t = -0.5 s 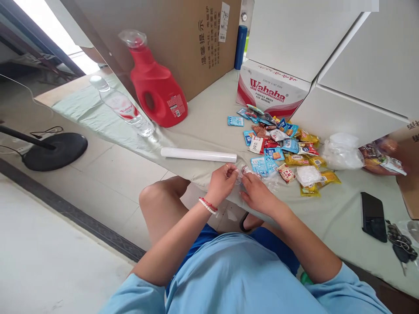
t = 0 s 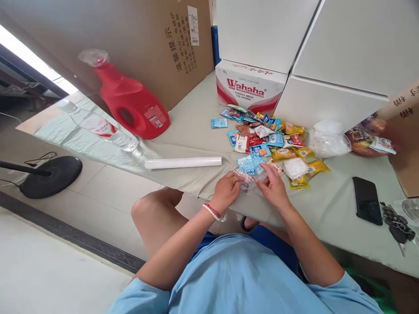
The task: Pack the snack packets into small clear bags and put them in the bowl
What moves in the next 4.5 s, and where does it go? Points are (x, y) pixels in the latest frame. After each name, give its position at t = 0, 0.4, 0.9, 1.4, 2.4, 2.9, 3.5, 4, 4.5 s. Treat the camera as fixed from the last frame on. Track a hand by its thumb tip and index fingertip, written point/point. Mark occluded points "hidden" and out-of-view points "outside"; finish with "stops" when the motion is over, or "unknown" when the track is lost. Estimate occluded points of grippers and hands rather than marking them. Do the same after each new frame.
small clear bag filled with snack packets: (247, 179) (246, 186) (245, 182) (256, 183) (405, 129) (366, 124) (373, 127) stops
small bundle of clear plastic bags: (295, 167) (295, 167) (295, 167) (295, 167) (295, 167) (295, 167) (295, 167) (286, 162) (296, 164)
left hand: (236, 183)/(245, 181) (236, 183)/(245, 181) (242, 183)/(235, 167) (253, 197)/(259, 190) (249, 191)/(254, 187) unknown
right hand: (256, 180)/(255, 169) (262, 200)/(256, 201) (254, 192)/(256, 187) (267, 186)/(256, 184) (410, 124)/(407, 126) (373, 110)/(378, 111) (344, 127)/(340, 126) (293, 165)/(287, 165) (301, 166)/(300, 170)

